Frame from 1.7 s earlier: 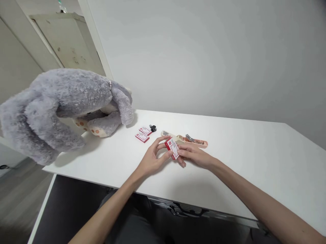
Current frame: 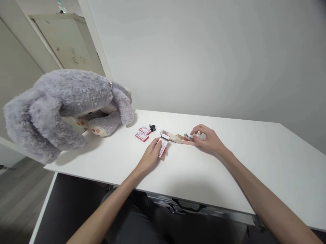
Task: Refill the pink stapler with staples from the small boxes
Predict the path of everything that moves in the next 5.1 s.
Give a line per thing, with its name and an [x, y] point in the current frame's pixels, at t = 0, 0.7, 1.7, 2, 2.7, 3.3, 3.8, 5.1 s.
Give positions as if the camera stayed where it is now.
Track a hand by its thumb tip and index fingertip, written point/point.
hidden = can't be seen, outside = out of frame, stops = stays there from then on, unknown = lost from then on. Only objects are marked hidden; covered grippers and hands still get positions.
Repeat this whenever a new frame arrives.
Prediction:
small red and white staple box: [163, 147] [165, 148] [171, 154] [169, 153] [170, 155] [152, 144] [135, 145] [137, 143]
silver strip of staples: [195, 135] [198, 133] [176, 148] hidden hidden hidden hidden hidden
left hand: [163, 140]/[166, 148] [165, 142]/[168, 143] [173, 150]/[178, 151] [172, 148]/[175, 147] [174, 150]/[172, 147] [151, 140]/[151, 140] [136, 151]/[137, 140] [168, 129]/[165, 132]
right hand: [195, 137]/[192, 136] [196, 129]/[196, 132] [177, 146]/[177, 148] [178, 142]/[177, 140] [173, 151]/[172, 150] [175, 152]/[172, 143] [191, 135]/[189, 134] [198, 122]/[196, 133]

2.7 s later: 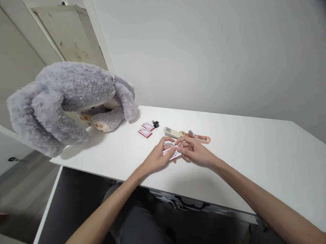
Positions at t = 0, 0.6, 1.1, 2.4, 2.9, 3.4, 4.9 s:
pink and cream stapler: [187, 136] [187, 136] [187, 136] [183, 134] [182, 127] [186, 132] [189, 135]
small red and white staple box: [173, 152] [155, 141] [138, 141] [140, 139] [140, 139] [140, 139] [141, 142]
left hand: [178, 147]/[176, 144] [154, 137]/[154, 136] [138, 147]/[140, 136] [172, 126]/[169, 129] [170, 124]/[167, 127] [180, 135]/[177, 133] [145, 145]/[140, 135]
right hand: [177, 148]/[175, 147] [179, 149]/[176, 140] [196, 132]/[194, 131] [203, 119]/[200, 130] [198, 122]/[196, 124] [192, 126]/[188, 125] [188, 134]/[187, 129]

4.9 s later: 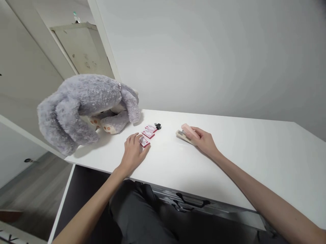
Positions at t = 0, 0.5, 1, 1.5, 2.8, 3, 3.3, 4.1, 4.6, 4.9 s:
pink and cream stapler: [188, 135] [187, 141] stops
small red and white staple box: [144, 142] [164, 149] [179, 147] [179, 155] stops
small red and white staple box: [151, 128] [151, 128] [151, 128] [151, 128] [151, 128] [151, 128] [151, 128] [179, 146] stops
left hand: [148, 145]/[144, 136] [169, 156]/[167, 143] [184, 155]/[183, 140] [177, 144]/[175, 134] [175, 143]/[172, 131] [158, 134]/[153, 126] [155, 130]/[148, 122] [184, 156]/[178, 132] [159, 131]/[157, 122] [158, 132]/[163, 124]
right hand: [187, 134]/[187, 130] [184, 142]/[182, 134] [184, 136]/[186, 141] [194, 127]/[192, 135] stops

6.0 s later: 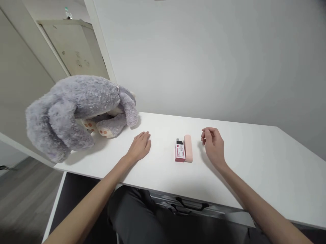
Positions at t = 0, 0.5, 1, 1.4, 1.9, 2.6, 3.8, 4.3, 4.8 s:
pink and cream stapler: [188, 148] [188, 148] [191, 149] [218, 149] [251, 147] [256, 145] stops
small red and white staple box: [180, 161] [180, 161] [182, 160] [209, 159] [244, 157] [245, 153] stops
small red and white staple box: [180, 159] [180, 159] [182, 158] [209, 157] [245, 155] [246, 151] stops
small red and white staple box: [180, 151] [180, 151] [181, 152] [209, 151] [247, 151] [248, 148] stops
black binder clips: [179, 142] [179, 142] [179, 142] [202, 142] [234, 143] [238, 140] stops
left hand: [150, 141]/[152, 135] [144, 143]/[147, 136] [144, 143]/[147, 136] [144, 142]/[147, 136] [144, 141]/[147, 135] [146, 141]/[147, 134] [168, 133]/[166, 127] stops
right hand: [206, 130]/[202, 133] [151, 163]/[149, 150] [157, 142]/[167, 135] [180, 143]/[186, 136] [210, 143]/[212, 136] [214, 138]/[217, 133] [188, 136]/[188, 130] stops

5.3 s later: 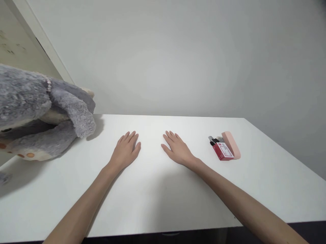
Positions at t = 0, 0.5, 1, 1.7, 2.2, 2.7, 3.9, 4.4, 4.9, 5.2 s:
pink and cream stapler: [231, 145] [231, 145] [231, 145] [231, 145] [231, 145] [231, 145] [225, 143] [204, 147] [182, 151] [168, 153]
small red and white staple box: [222, 155] [222, 155] [222, 155] [222, 155] [222, 155] [222, 155] [219, 159] [199, 164] [175, 170] [159, 174]
small red and white staple box: [223, 153] [223, 153] [223, 153] [223, 153] [223, 153] [223, 153] [220, 157] [199, 162] [175, 168] [159, 172]
small red and white staple box: [225, 150] [225, 150] [225, 150] [225, 150] [225, 150] [225, 150] [222, 153] [200, 157] [175, 161] [158, 164]
black binder clips: [214, 140] [214, 140] [214, 140] [214, 140] [214, 140] [214, 140] [213, 142] [192, 145] [169, 148] [154, 150]

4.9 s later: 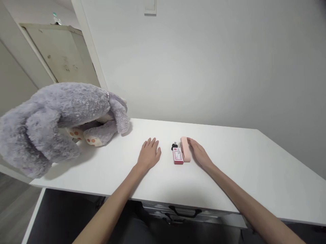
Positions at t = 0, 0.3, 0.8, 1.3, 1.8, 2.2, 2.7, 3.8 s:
pink and cream stapler: [196, 148] [185, 149] [186, 149] [188, 146] [188, 146] [188, 147] [187, 147] [190, 146]
small red and white staple box: [190, 162] [178, 163] [178, 163] [178, 163] [177, 162] [166, 158] [148, 151] [148, 147]
small red and white staple box: [191, 160] [178, 161] [178, 161] [178, 161] [177, 160] [166, 156] [148, 149] [138, 150]
small red and white staple box: [191, 154] [178, 154] [178, 154] [178, 154] [176, 154] [165, 151] [147, 144] [130, 152]
black binder clips: [186, 145] [174, 145] stops
left hand: [159, 149]/[159, 143] [165, 151]/[167, 147] [182, 168]/[179, 147] [181, 167]/[179, 148] [179, 165]/[177, 146] [168, 160]/[164, 142] [150, 153]/[143, 137] [134, 157]/[132, 146]

